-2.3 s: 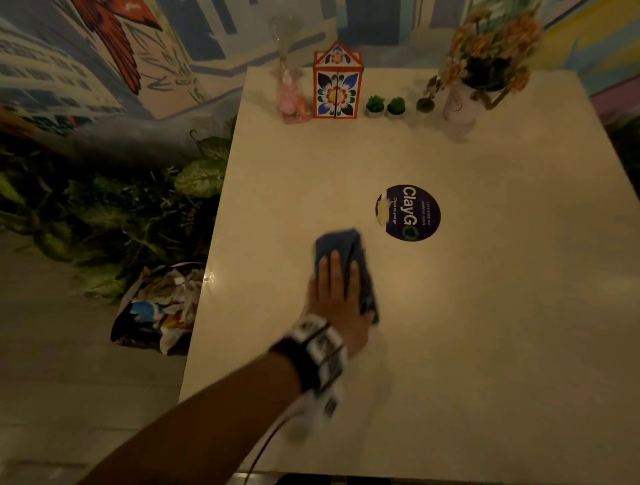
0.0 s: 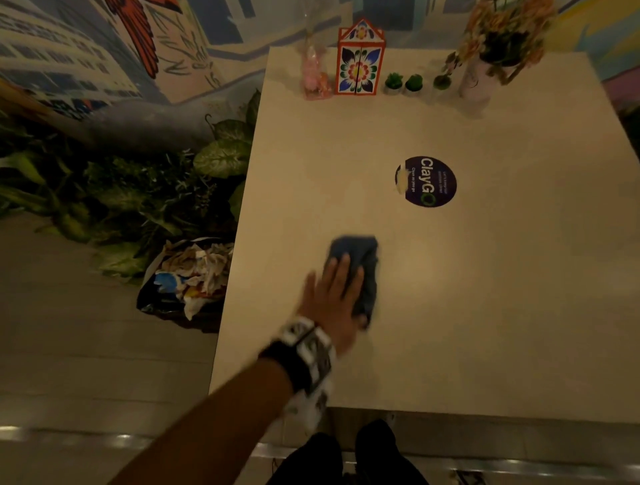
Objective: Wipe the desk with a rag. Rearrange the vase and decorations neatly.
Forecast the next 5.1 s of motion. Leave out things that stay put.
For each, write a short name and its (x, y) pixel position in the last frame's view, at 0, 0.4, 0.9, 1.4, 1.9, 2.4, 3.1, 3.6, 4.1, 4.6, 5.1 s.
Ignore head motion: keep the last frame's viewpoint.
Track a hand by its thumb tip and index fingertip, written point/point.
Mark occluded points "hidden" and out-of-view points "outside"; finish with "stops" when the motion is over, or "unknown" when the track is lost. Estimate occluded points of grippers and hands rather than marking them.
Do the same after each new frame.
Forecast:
vase of peach flowers: (498, 50) (498, 50) (498, 50) (498, 50) (498, 50) (499, 44) (538, 100) (537, 119) (552, 115) (565, 111) (563, 119)

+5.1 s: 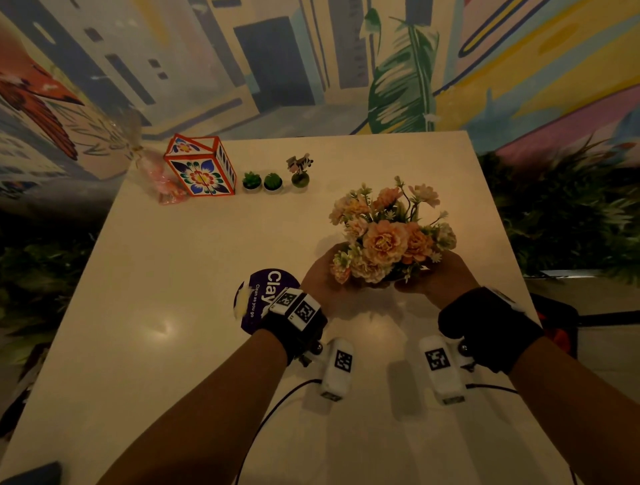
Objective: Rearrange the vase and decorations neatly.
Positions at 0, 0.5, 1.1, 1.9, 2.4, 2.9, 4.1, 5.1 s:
small zebra ornament on green base: (300, 172) (300, 172) (300, 172) (298, 172) (273, 200) (303, 276) (314, 264) (316, 267)
small round green succulent: (273, 182) (273, 182) (273, 182) (271, 193) (249, 221) (284, 260) (288, 274) (289, 276)
right hand: (401, 286)/(399, 251) (404, 292)/(409, 258) (268, 301)/(269, 287) (283, 184)/(301, 168) (263, 211)/(270, 204) (297, 282)/(298, 266) (306, 274)/(320, 258) (303, 282)/(321, 262)

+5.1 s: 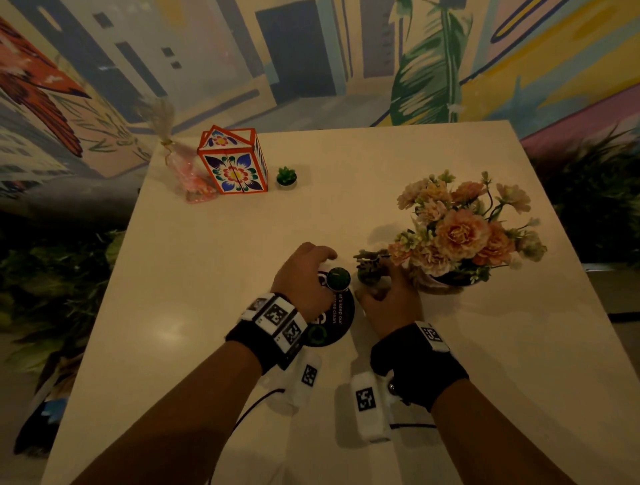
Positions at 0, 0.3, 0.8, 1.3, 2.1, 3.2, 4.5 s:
small spiky green succulent: (286, 177) (292, 178) (298, 203) (313, 278) (316, 280) hidden hidden
red floral house-shaped box: (233, 160) (233, 160) (233, 160) (233, 160) (233, 160) (246, 264) (248, 263)
left hand: (328, 289)/(334, 257) (282, 195)/(293, 168) (299, 203)/(302, 190) (314, 287)/(317, 258) (219, 179)/(197, 156) (236, 274)/(220, 262) (181, 221)/(158, 207)
right hand: (356, 285)/(372, 263) (358, 303)/(377, 271) (365, 337)/(369, 335) (344, 325)/(346, 329) (248, 173)/(278, 142) (278, 282)/(277, 243) (260, 275)/(255, 230)

